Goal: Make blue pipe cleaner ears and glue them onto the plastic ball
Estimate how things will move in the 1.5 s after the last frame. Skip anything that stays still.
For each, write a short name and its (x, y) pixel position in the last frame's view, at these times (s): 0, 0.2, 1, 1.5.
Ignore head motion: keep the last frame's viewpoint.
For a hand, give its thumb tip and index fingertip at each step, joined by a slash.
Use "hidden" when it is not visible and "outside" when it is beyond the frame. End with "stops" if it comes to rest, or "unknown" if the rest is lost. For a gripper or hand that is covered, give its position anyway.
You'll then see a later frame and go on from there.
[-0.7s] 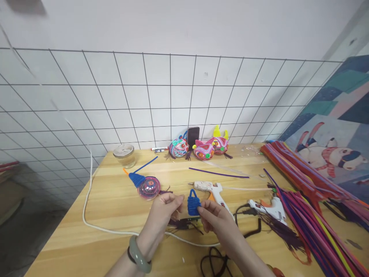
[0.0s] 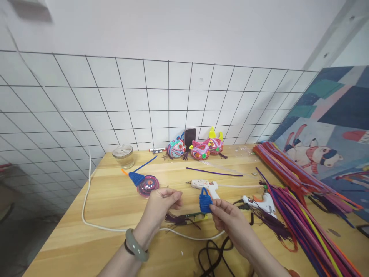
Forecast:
blue woven pipe cleaner ear: (205, 202) (208, 205) (188, 205) (182, 194)
left hand: (184, 192)/(181, 198) (177, 185)/(176, 197) (189, 198)/(189, 205) (184, 192)/(182, 194)
right hand: (210, 205)/(213, 211) (213, 207)/(216, 214) (217, 204)/(214, 207) (246, 204)/(248, 210)

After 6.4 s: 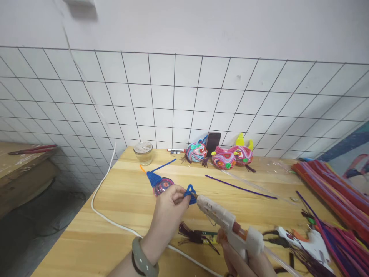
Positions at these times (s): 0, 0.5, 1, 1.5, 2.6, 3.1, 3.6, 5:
blue woven pipe cleaner ear: (191, 195) (191, 195) (188, 193) (194, 194) (198, 198) (197, 198) (198, 200) (207, 217)
long blue pipe cleaner: hidden hidden hidden hidden hidden hidden (360, 223) (278, 247)
pink pipe cleaner: hidden hidden hidden hidden hidden (348, 229) (319, 228) (319, 228)
left hand: (192, 196)/(189, 196) (191, 196)/(188, 195) (189, 193)/(184, 192) (197, 197)/(188, 194) (200, 199)/(191, 196) (200, 198)/(190, 195) (200, 199)/(192, 197) (211, 210)/(207, 211)

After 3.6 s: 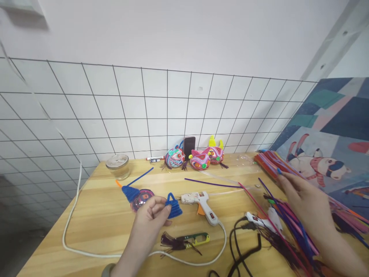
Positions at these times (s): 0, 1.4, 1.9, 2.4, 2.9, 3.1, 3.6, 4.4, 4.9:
blue woven pipe cleaner ear: (173, 206) (183, 221) (184, 223) (184, 224) (184, 225) (184, 225) (184, 222) (182, 221) (181, 220)
long blue pipe cleaner: (294, 196) (240, 233) (240, 233) (239, 232) (239, 233) (240, 233) (239, 235) (239, 237) (238, 239)
left hand: (174, 205)/(168, 205) (185, 214)/(184, 215) (187, 217)/(186, 217) (186, 217)/(188, 218) (186, 216)/(189, 216) (186, 216)/(189, 216) (189, 223)/(189, 214) (190, 221)/(188, 211) (190, 218)/(188, 210)
right hand: (282, 180)/(280, 177) (196, 218)/(192, 222) (196, 218)/(192, 224) (195, 220)/(191, 225) stops

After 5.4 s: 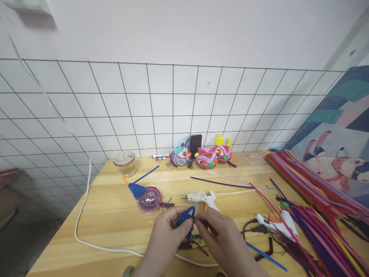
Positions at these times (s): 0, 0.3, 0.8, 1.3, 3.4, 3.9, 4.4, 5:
blue woven pipe cleaner ear: (186, 220) (186, 219) (186, 220) (184, 219) (165, 207) (166, 210) (169, 209) (171, 214)
long blue pipe cleaner: (248, 245) (250, 246) (250, 248) (250, 246) (218, 233) (220, 236) (216, 230) (217, 236)
clear glue stick: (226, 177) (226, 177) (226, 177) (226, 177) (232, 170) (310, 147) hidden hidden
left hand: (197, 220)/(195, 211) (197, 219)/(194, 210) (195, 220)/(193, 209) (196, 222)/(193, 210) (175, 208)/(173, 197) (177, 208)/(174, 197) (180, 207)/(176, 198) (184, 211)/(179, 201)
right hand: (198, 222)/(194, 225) (199, 222)/(193, 225) (198, 223)/(192, 225) (198, 223)/(190, 225) (234, 173)/(236, 175) (312, 144)/(308, 147) outside (224, 205)/(217, 203)

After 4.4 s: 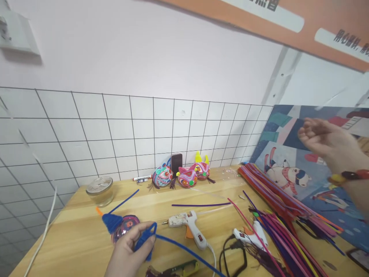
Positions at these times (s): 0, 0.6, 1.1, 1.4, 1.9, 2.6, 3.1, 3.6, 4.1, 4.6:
blue woven pipe cleaner ear: (146, 239) (148, 243) (153, 248) (155, 247) (159, 248) (162, 254) (164, 251) (166, 242) (162, 251) (162, 253)
long blue pipe cleaner: (193, 253) (192, 259) (166, 246) hidden hidden hidden hidden hidden hidden hidden
left hand: (157, 234)/(154, 225) (160, 237)/(157, 227) (165, 246)/(162, 232) (166, 245)/(164, 232) (167, 244)/(167, 229) (165, 238)/(167, 236) (163, 239)/(167, 233) (166, 254)/(164, 237) (160, 234)/(164, 240) (163, 235)/(165, 245)
right hand: (314, 126)/(313, 124) (199, 224)/(194, 224) (166, 249)/(158, 251) (168, 248)/(161, 259) (170, 244)/(165, 258) (170, 244)/(167, 256) (170, 243)/(169, 256) (173, 235)/(172, 244) (168, 242)/(169, 255) (167, 244)/(167, 258)

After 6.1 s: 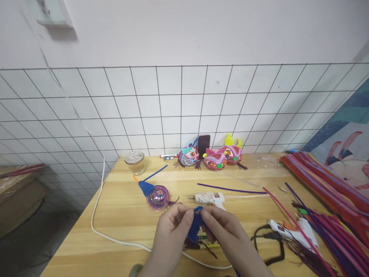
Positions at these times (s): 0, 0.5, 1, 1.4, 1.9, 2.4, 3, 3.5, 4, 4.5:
blue woven pipe cleaner ear: (195, 225) (193, 224) (194, 222) (191, 219) (193, 218) (196, 209) (192, 216) (191, 220) stops
left hand: (196, 209)/(195, 220) (195, 207)/(193, 218) (196, 207)/(196, 216) (197, 210)/(197, 219) (187, 204)/(193, 207) (192, 221)/(200, 215) (193, 209)/(194, 208) (193, 206)/(192, 212) stops
right hand: (201, 210)/(204, 230) (197, 216)/(200, 229) (199, 216)/(202, 227) (198, 217)/(201, 229) (201, 213)/(203, 226) (201, 210)/(205, 223) (199, 211)/(203, 225) (197, 215)/(195, 225) (196, 217)/(198, 223) (196, 218)/(199, 223)

